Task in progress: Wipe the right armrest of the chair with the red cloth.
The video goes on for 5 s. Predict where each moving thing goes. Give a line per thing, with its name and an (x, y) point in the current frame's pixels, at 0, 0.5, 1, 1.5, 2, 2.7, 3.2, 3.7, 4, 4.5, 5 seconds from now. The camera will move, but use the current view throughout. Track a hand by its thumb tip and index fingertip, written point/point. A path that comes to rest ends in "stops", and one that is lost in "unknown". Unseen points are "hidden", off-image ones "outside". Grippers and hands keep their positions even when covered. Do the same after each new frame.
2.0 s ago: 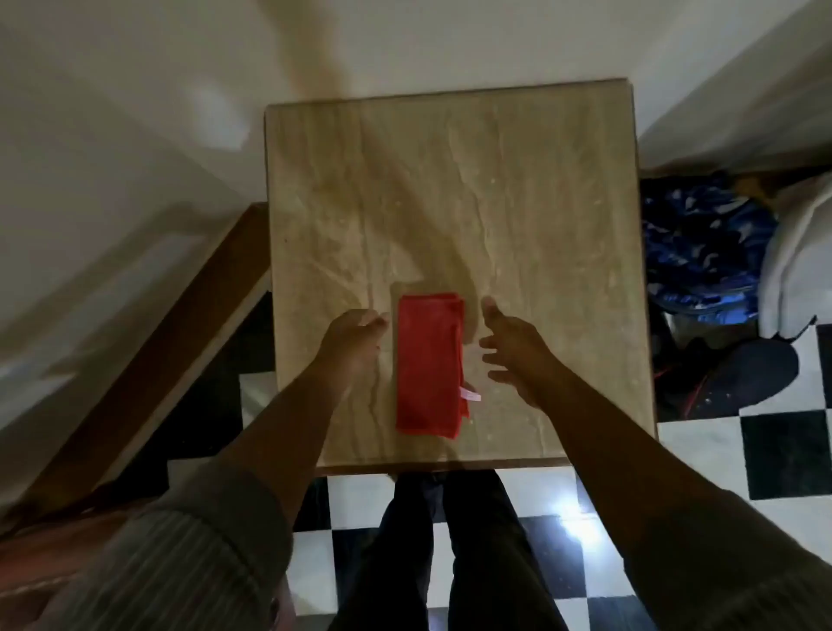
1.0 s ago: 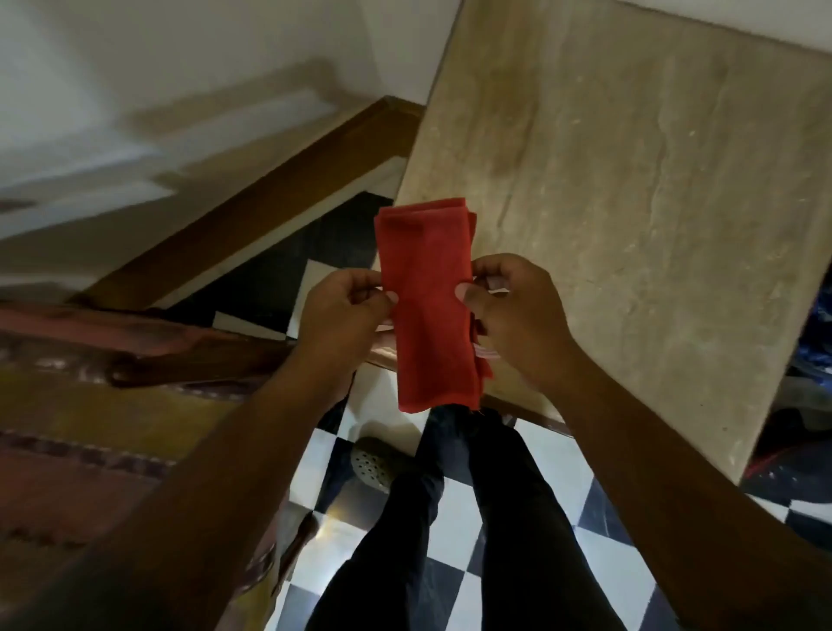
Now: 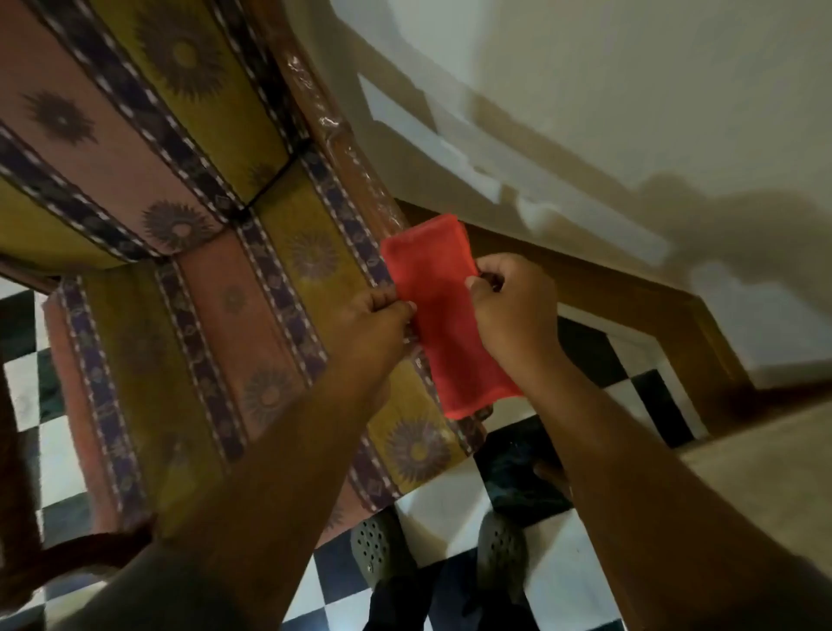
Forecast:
red folded cloth: (446, 316) (419, 298) (409, 292) (395, 278) (389, 252) (385, 235) (367, 220) (381, 240) (358, 192) (349, 186) (339, 163)
left hand: (407, 308)/(411, 301) (385, 312)/(396, 313) (363, 327)/(342, 274) (358, 330)/(328, 276) (358, 329)/(329, 277) (358, 320)/(331, 278) (357, 296)/(333, 237) (357, 296)/(333, 241) (358, 298)/(333, 243) (357, 295)/(333, 242) (351, 288)/(334, 223)
right hand: (473, 271)/(468, 263) (418, 309)/(433, 263) (382, 299)/(401, 237) (388, 283)/(395, 227) (368, 248)/(381, 192) (349, 232)/(368, 178) (331, 233)/(332, 167) (356, 250)/(350, 209) (330, 168)/(345, 119) (310, 191)/(302, 143) (319, 161)/(305, 103)

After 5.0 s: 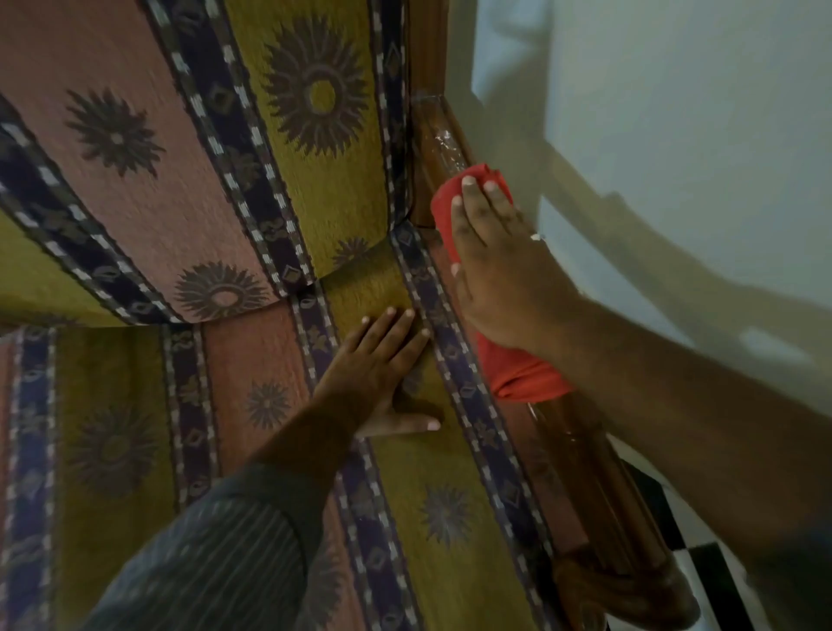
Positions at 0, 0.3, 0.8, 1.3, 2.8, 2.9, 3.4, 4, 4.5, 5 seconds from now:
red folded cloth: (499, 284) (483, 250) (473, 219) (467, 215) (474, 220) (470, 215) (520, 329) (539, 371) (540, 375) (548, 390)
left hand: (439, 424)/(424, 326) (428, 382)/(407, 295) (425, 374)/(393, 296) (426, 374)/(395, 297) (421, 372)/(395, 297) (419, 370)/(394, 294) (426, 372)/(414, 307) (450, 400)/(416, 323) stops
right hand: (457, 266)/(460, 191) (442, 219)/(457, 150) (431, 185)/(447, 120) (420, 193)/(427, 125) (429, 202)/(440, 131) (423, 197)/(434, 124) (480, 306)/(484, 233) (493, 373)/(499, 285) (495, 371)/(501, 289) (480, 423)/(507, 299)

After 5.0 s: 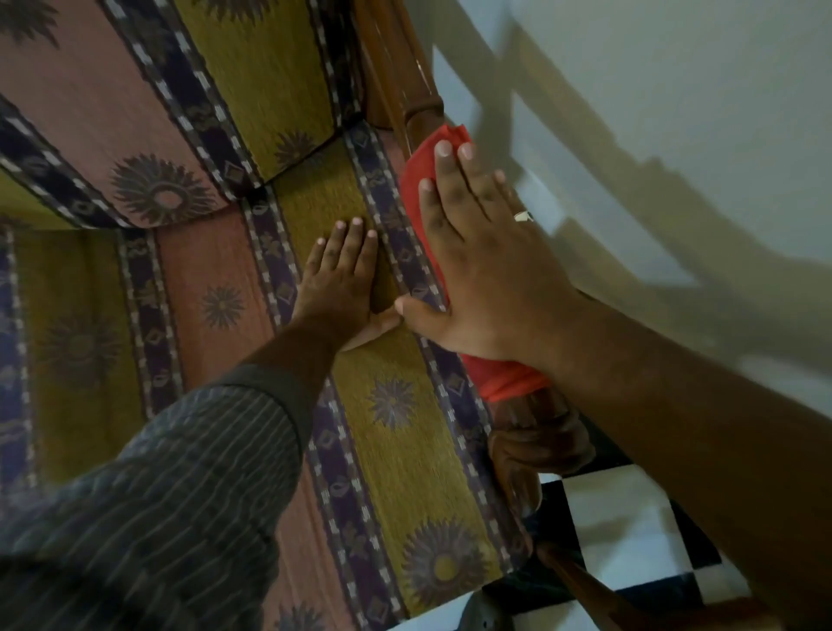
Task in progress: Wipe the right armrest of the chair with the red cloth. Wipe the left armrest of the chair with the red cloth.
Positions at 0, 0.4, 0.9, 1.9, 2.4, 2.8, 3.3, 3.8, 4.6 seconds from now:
red folded cloth: (472, 264) (487, 285) (513, 354) (456, 206) (441, 177) (439, 179) (443, 189) (437, 201) outside
left hand: (402, 301)/(367, 230) (410, 302)/(367, 233) (413, 342)/(375, 260) (404, 353)/(369, 267) (400, 355)/(369, 272) (400, 352)/(368, 270) (399, 343)/(370, 263) (394, 187)/(428, 207) outside
right hand: (401, 296)/(433, 171) (409, 301)/(441, 181) (450, 345)/(466, 251) (411, 175)/(415, 97) (397, 130)/(410, 68) (401, 130)/(417, 63) (403, 178)/(411, 90) (406, 164)/(424, 102) outside/(48, 241)

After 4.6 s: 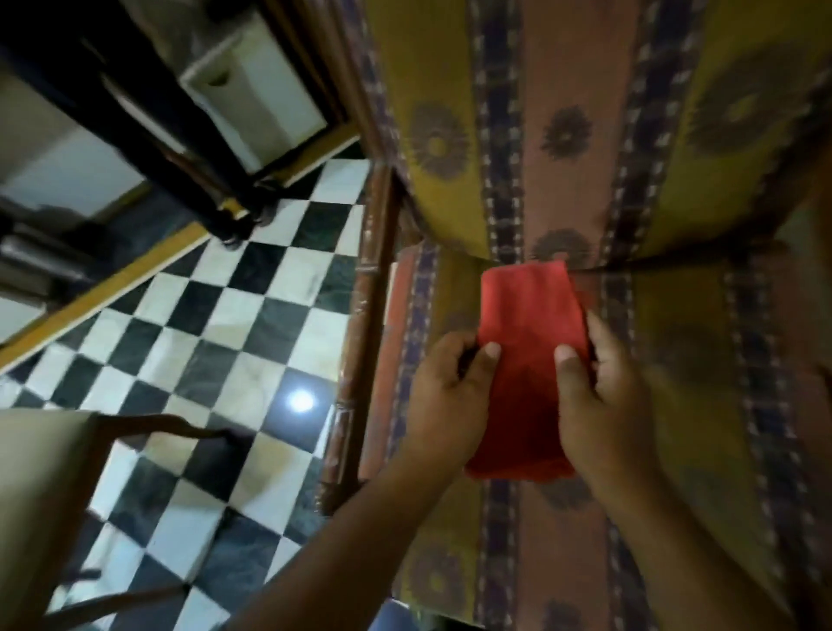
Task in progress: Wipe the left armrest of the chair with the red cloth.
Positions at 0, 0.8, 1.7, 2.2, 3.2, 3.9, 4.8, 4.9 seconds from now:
red folded cloth: (526, 371) (326, 453) (342, 411) (342, 405) (350, 376) (356, 327) (368, 293) (369, 294)
left hand: (491, 343)/(500, 349) (318, 439)/(304, 399) (379, 400)/(354, 340) (370, 374)/(367, 328) (368, 336)/(356, 292) (377, 293)/(361, 247) (396, 266)/(376, 215) (397, 267)/(377, 217)
right hand: (561, 343)/(577, 307) (350, 438)/(381, 401) (444, 447)/(447, 391) (445, 447)/(445, 389) (430, 414)/(437, 354) (434, 422)/(442, 362) (428, 407)/(440, 346) (422, 379)/(436, 321)

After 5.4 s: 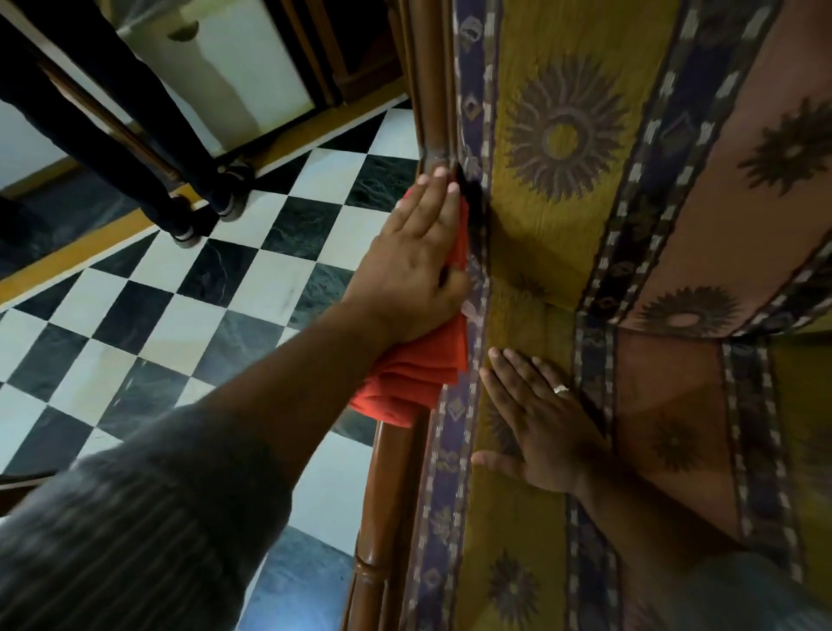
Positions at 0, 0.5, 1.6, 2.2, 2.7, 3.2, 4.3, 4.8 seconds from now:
red folded cloth: (419, 310) (431, 277) (431, 266) (428, 272) (430, 270) (432, 271) (421, 384) (409, 462)
left hand: (463, 263)/(450, 185) (480, 237)/(437, 157) (489, 246)/(448, 159) (496, 256)/(449, 161) (501, 258)/(461, 159) (496, 250)/(461, 155) (478, 353)/(449, 268) (471, 449)/(437, 351)
right hand: (472, 453)/(489, 368) (473, 453)/(490, 370) (474, 453)/(489, 369) (473, 452)/(488, 367) (474, 451)/(489, 369) (474, 450)/(489, 368) (494, 480)/(505, 390) (491, 541)/(499, 451)

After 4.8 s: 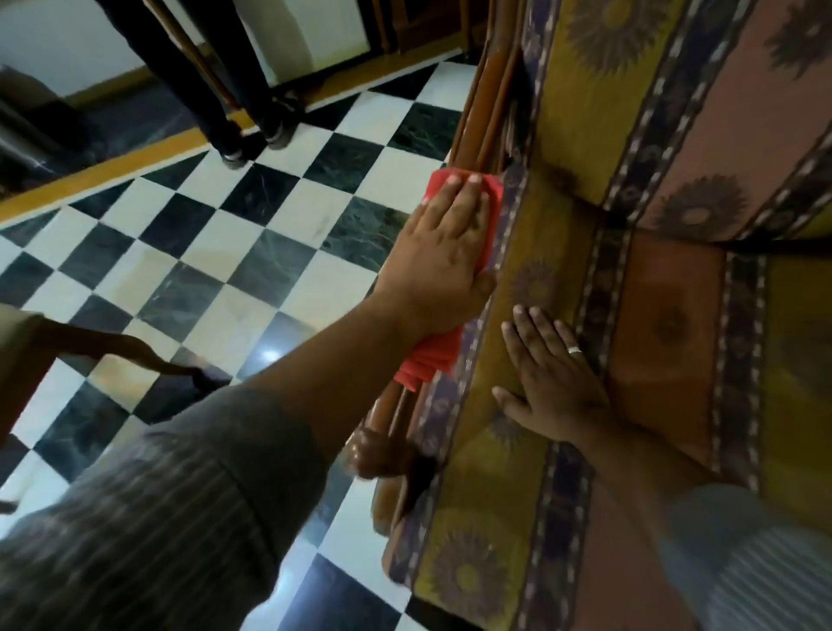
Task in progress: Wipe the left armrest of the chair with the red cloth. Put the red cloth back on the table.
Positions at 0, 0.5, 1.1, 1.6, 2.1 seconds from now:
red folded cloth: (445, 280) (411, 361) (493, 407) outside hidden
left hand: (499, 269)/(482, 187) (448, 320)/(408, 258) (451, 354)/(455, 357) outside unknown
right hand: (495, 388)/(512, 324) (480, 352)/(485, 351) (552, 377)/(552, 364) unknown

